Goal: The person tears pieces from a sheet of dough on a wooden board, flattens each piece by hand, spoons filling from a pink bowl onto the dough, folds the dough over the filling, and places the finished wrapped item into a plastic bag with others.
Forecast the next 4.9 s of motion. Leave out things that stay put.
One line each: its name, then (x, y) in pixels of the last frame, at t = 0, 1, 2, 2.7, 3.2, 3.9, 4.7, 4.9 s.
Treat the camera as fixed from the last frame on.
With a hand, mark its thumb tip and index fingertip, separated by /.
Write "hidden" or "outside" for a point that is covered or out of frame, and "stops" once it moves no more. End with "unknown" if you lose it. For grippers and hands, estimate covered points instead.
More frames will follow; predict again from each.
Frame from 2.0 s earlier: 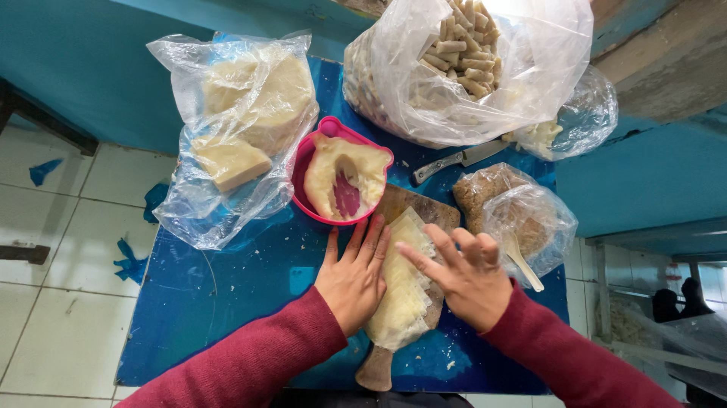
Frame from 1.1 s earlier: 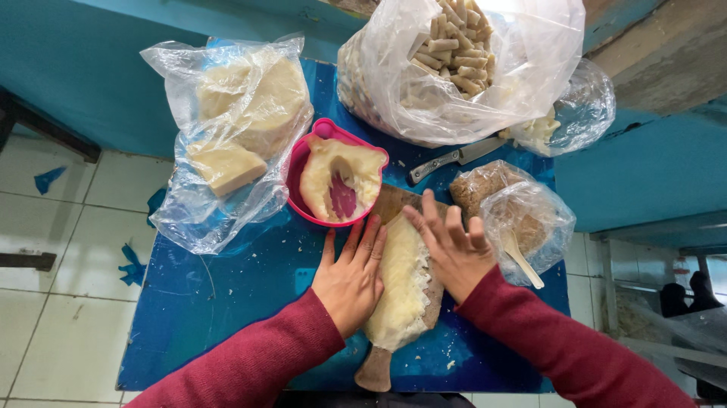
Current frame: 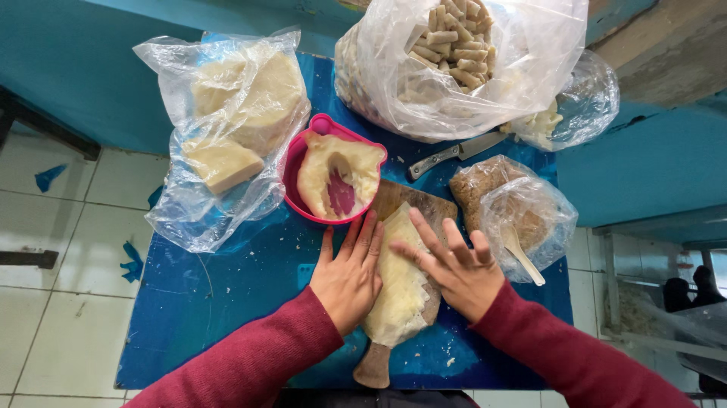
white plastic spoon: (521, 255) (521, 255) (521, 255) (521, 255) (521, 254) (536, 213) (520, 230) (535, 233)
fanned stack of dough wrappers: (401, 274) (399, 272) (399, 260) (406, 240) stops
left hand: (376, 274)/(377, 224) (380, 301)/(373, 244) (386, 323)/(377, 251) (388, 322)/(377, 250) (401, 309)/(386, 240) (409, 301)/(396, 232) (376, 292)/(378, 287) (391, 292)/(377, 296)
right hand: (440, 252)/(396, 234) (452, 299)/(403, 268) (427, 273)/(387, 254) (469, 308)/(431, 287) (535, 286)/(559, 274) (552, 223)/(542, 218) (553, 237)/(540, 231) (585, 246)/(571, 239)

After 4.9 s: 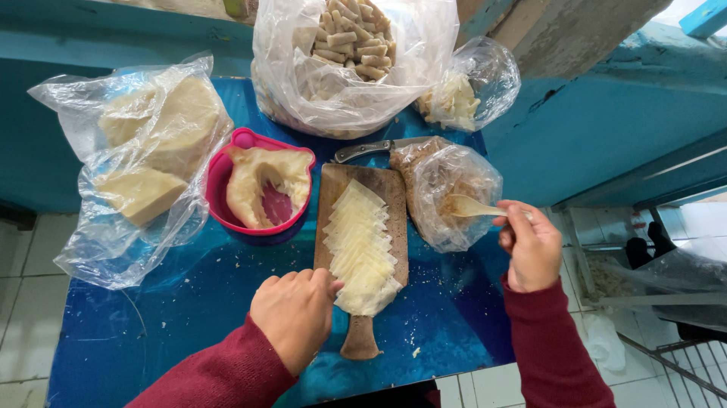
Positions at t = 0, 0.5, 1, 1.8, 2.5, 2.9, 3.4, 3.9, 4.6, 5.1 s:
white plastic spoon: (475, 209) (418, 280) (390, 294) (482, 212) (448, 222) stops
single thin dough wrapper: (366, 295) (366, 295) (366, 295) (366, 295) (376, 299) (379, 298) (378, 297) (383, 296) (380, 303) (379, 301)
left hand: (337, 289)/(323, 296) (347, 302)/(327, 307) (347, 303)/(329, 304) (354, 307)/(341, 303) (353, 319)/(354, 301) (355, 314)/(360, 287) (358, 304)/(363, 274) (360, 306)/(368, 271) (357, 316)/(369, 296) (363, 314)/(366, 296)
right hand: (515, 208)/(503, 205) (462, 275)/(448, 272) (419, 316)/(412, 308) (496, 248)/(492, 243) (393, 297)/(400, 290) (392, 301)/(401, 292) (393, 298)/(397, 292) (390, 306)/(409, 286) (385, 306)/(393, 283) (384, 305)/(377, 290)

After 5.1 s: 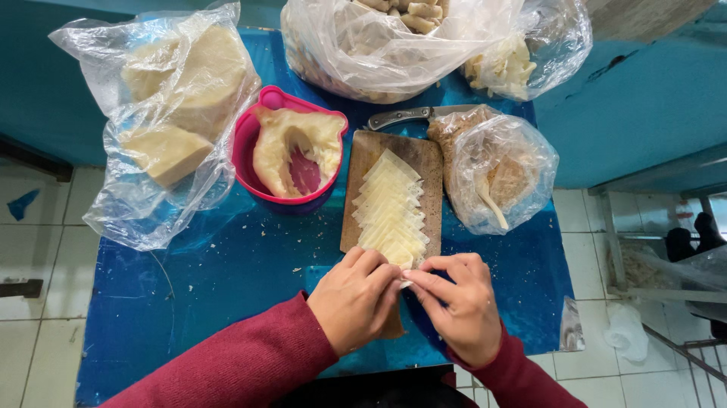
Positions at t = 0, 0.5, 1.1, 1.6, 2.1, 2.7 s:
single thin dough wrapper: (406, 280) (401, 272) (398, 267) (402, 266) (400, 262) (399, 252)
left hand: (392, 295)/(396, 277) (391, 275)/(390, 267) (387, 278)/(389, 267) (389, 276)/(386, 267) (382, 273)/(387, 262) (382, 266)/(387, 256)
right hand: (415, 288)/(409, 272) (409, 268)/(415, 267) (412, 280)/(405, 265) (407, 267)/(406, 262) (412, 267)/(407, 261) (409, 254)/(409, 250)

